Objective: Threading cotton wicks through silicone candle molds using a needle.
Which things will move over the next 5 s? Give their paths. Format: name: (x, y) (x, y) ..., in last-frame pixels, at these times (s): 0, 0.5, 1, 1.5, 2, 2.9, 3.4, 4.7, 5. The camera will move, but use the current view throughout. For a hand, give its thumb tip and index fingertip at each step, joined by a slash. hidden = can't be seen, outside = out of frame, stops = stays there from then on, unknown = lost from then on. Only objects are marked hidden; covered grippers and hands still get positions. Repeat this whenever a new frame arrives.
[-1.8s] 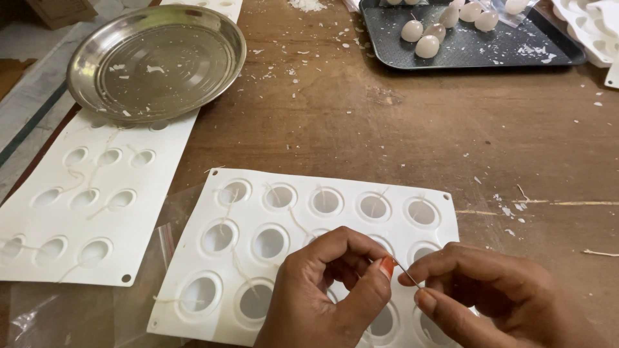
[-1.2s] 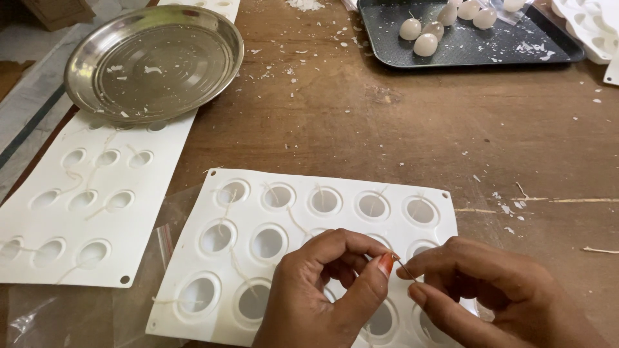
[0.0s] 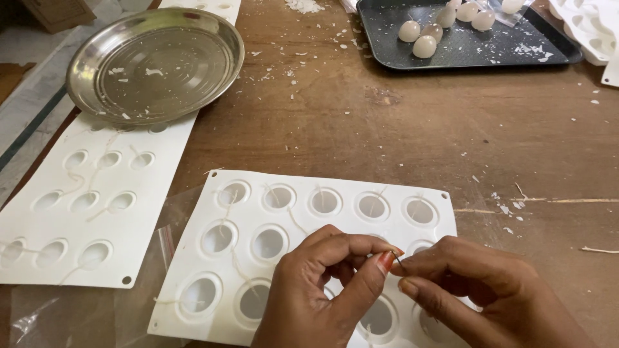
short cotton wick: (379, 255) (370, 275) (358, 281) (351, 274) (357, 274) (384, 252) (385, 264) (375, 268) (373, 267)
left hand: (383, 264)/(392, 259) (393, 285)/(394, 265) (381, 274)/(382, 255) (376, 270)/(379, 247) (378, 274)/(380, 259) (381, 281)/(373, 263) (379, 271)/(379, 259) (374, 287)/(367, 277) (371, 287)/(363, 277)

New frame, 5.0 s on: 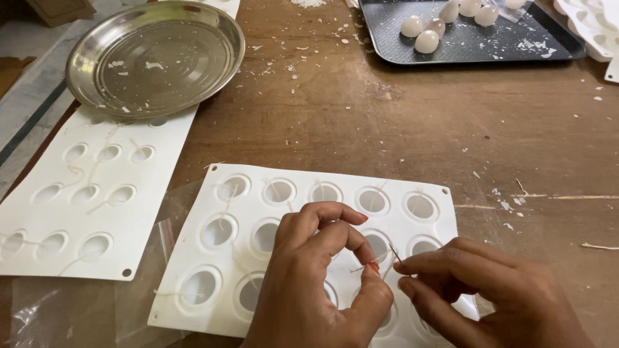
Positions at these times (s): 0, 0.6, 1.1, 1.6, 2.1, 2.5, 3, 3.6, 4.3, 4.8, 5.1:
white silicone mold with fifteen round cavities: (313, 257) (313, 257) (313, 257) (313, 257) (313, 257) (324, 250) (310, 201) (305, 208) (312, 211) (328, 221) (329, 225)
long metal needle: (398, 257) (410, 273) (464, 241) (530, 198) hidden hidden hidden (393, 231) (393, 239) (392, 245) (391, 247)
short cotton wick: (375, 260) (373, 266) (372, 270) (420, 248) (557, 200) (565, 208) (476, 295) hidden hidden hidden hidden
left hand: (373, 280)/(365, 270) (401, 260)/(408, 246) (406, 273)/(406, 267) (382, 252)/(371, 229) (380, 312)/(389, 247) (388, 328)/(379, 240) (267, 169)/(313, 180) (267, 174)/(317, 183) (280, 183)/(330, 195) (290, 194)/(333, 197) (296, 204)/(339, 196)
right hand: (415, 290)/(406, 265) (425, 296)/(415, 277) (464, 244)/(461, 241) (542, 202)/(516, 204) outside/(608, 156) outside (457, 237)/(445, 227) (419, 259)/(417, 247) (416, 267)/(419, 263) (407, 268)/(406, 258) (405, 268)/(403, 256)

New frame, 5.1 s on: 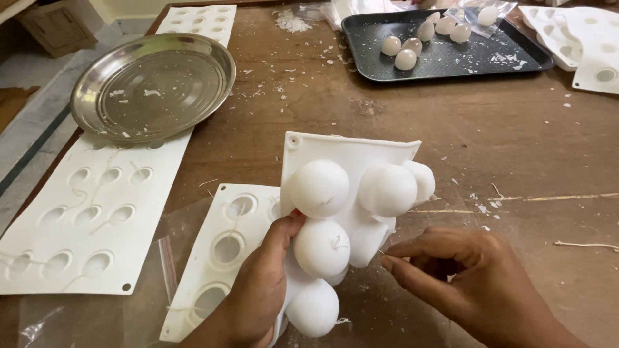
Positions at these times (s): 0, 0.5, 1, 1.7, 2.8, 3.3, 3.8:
white silicone mold with fifteen round cavities: (321, 232) (338, 253) (359, 256) (357, 256) (362, 244) (371, 233) (340, 226)
long metal needle: (382, 252) (344, 215) hidden hidden (310, 217) (314, 208) hidden
short cotton wick: hidden (429, 275) (398, 266) (350, 252) (336, 240) hidden hidden
left hand: (291, 215)/(332, 206) (331, 238)/(378, 218) (352, 254)/(359, 232) (347, 248)/(351, 249) (318, 218)/(322, 224) (335, 232)/(341, 223) (312, 212)/(326, 210)
right hand: (396, 272)/(394, 260) (394, 271)/(388, 258) (412, 266)/(402, 254) (414, 267)/(401, 240) (377, 280)/(378, 223) (378, 284)/(384, 223) (378, 280)/(388, 216)

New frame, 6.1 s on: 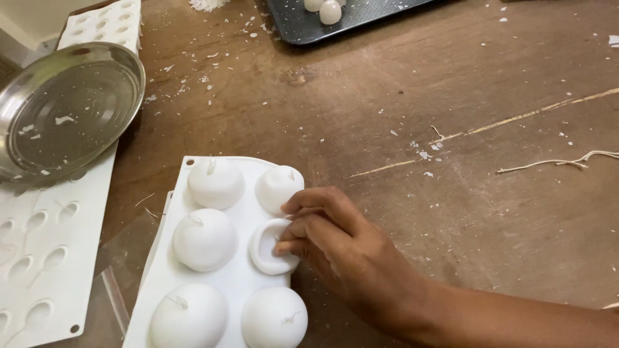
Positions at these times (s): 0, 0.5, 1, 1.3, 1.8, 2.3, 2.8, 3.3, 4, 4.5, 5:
white silicone mold with fifteen round cavities: (222, 256) (220, 253) (210, 262) (186, 270) (227, 261) (216, 257) (224, 256) (249, 259) (230, 259) (237, 260) (235, 263)
long metal needle: hidden hidden hidden hidden (193, 218) (168, 212) (168, 210) (186, 195) (180, 218) (192, 218) (209, 219)
short cotton wick: hidden (286, 236) (274, 243) (264, 247) (240, 245) (240, 245) (240, 246) (240, 246) (233, 247) (228, 248) hidden
right hand: (283, 252)/(289, 236) (284, 245)/(293, 231) (294, 227)/(293, 234) (256, 288)/(247, 219) (258, 302)/(251, 215) (264, 301)/(262, 218) (267, 304)/(267, 223) (271, 300)/(272, 229) (271, 302)/(267, 227) (269, 305)/(267, 230) (267, 311)/(264, 238)

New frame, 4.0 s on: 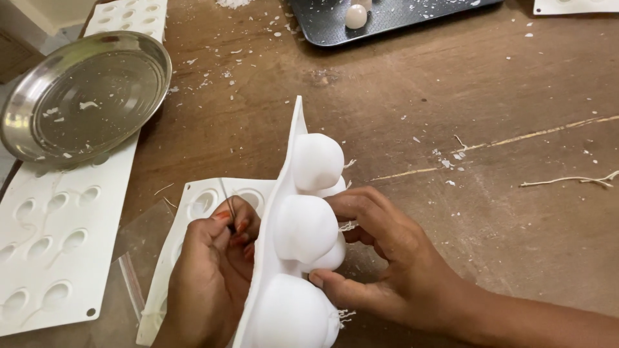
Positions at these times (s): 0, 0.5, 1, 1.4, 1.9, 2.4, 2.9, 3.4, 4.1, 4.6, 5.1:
white silicone mold with fifteen round cavities: (280, 240) (287, 241) (288, 243) (287, 244) (288, 245) (279, 244) (283, 242) (279, 243) (279, 244) (300, 253) (236, 299)
long metal needle: (227, 200) (238, 201) (251, 203) (255, 206) (271, 208) (248, 207) (245, 204) (239, 205) (232, 205) (207, 210) (226, 207)
short cotton wick: (274, 232) (269, 232) hidden hidden hidden hidden hidden hidden hidden (265, 241) (345, 297)
left hand: (223, 219)/(238, 231) (294, 256)/(267, 235) (300, 261)/(268, 245) (293, 257)/(258, 249) (290, 268)/(283, 245) (290, 272)/(287, 224) (290, 275)/(262, 246) (277, 270)/(256, 240) (267, 259)/(246, 246) (257, 236)/(233, 246) (225, 234)/(237, 242)
right hand: (317, 283)/(317, 212) (316, 286)/(316, 216) (316, 291)/(315, 222) (317, 286)/(318, 221) (317, 286)/(319, 218) (319, 288)/(315, 221) (319, 286)/(319, 217) (321, 284)/(320, 221) (320, 286)/(318, 220) (319, 290)/(322, 212) (439, 231)/(414, 226)

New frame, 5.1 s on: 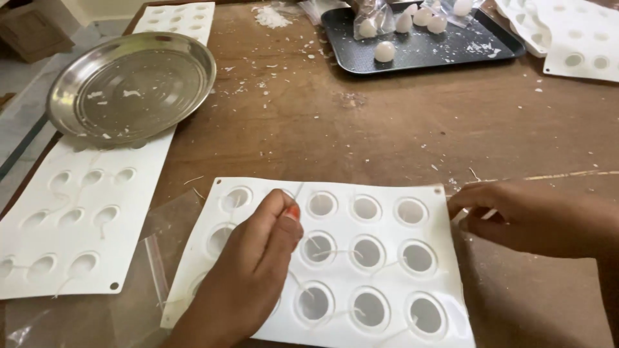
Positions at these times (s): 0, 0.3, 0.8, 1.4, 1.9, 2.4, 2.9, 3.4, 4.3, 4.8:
white silicone mold with fifteen round cavities: (317, 263) (263, 278) stops
long metal needle: (295, 196) (296, 196) (237, 165) (228, 188) (337, 174) (422, 163) (413, 185) (415, 184) (404, 189) (449, 172)
left hand: (295, 217)/(299, 226) (275, 208)/(286, 216) (220, 181)/(223, 183) (207, 204)/(212, 196) (309, 289)/(305, 283) (203, 201)/(188, 205) (197, 225)/(187, 229) (170, 209)/(175, 195) (198, 199)/(184, 208) (171, 210)/(168, 214)
right hand: (460, 241)/(437, 236) (448, 194)/(447, 192) (364, 293)/(351, 277) (449, 232)/(441, 222) (340, 284)/(325, 261) (454, 178)/(444, 190) (448, 201)/(438, 217) (442, 200)/(436, 214) (434, 203)/(429, 216) (473, 183)/(468, 196)

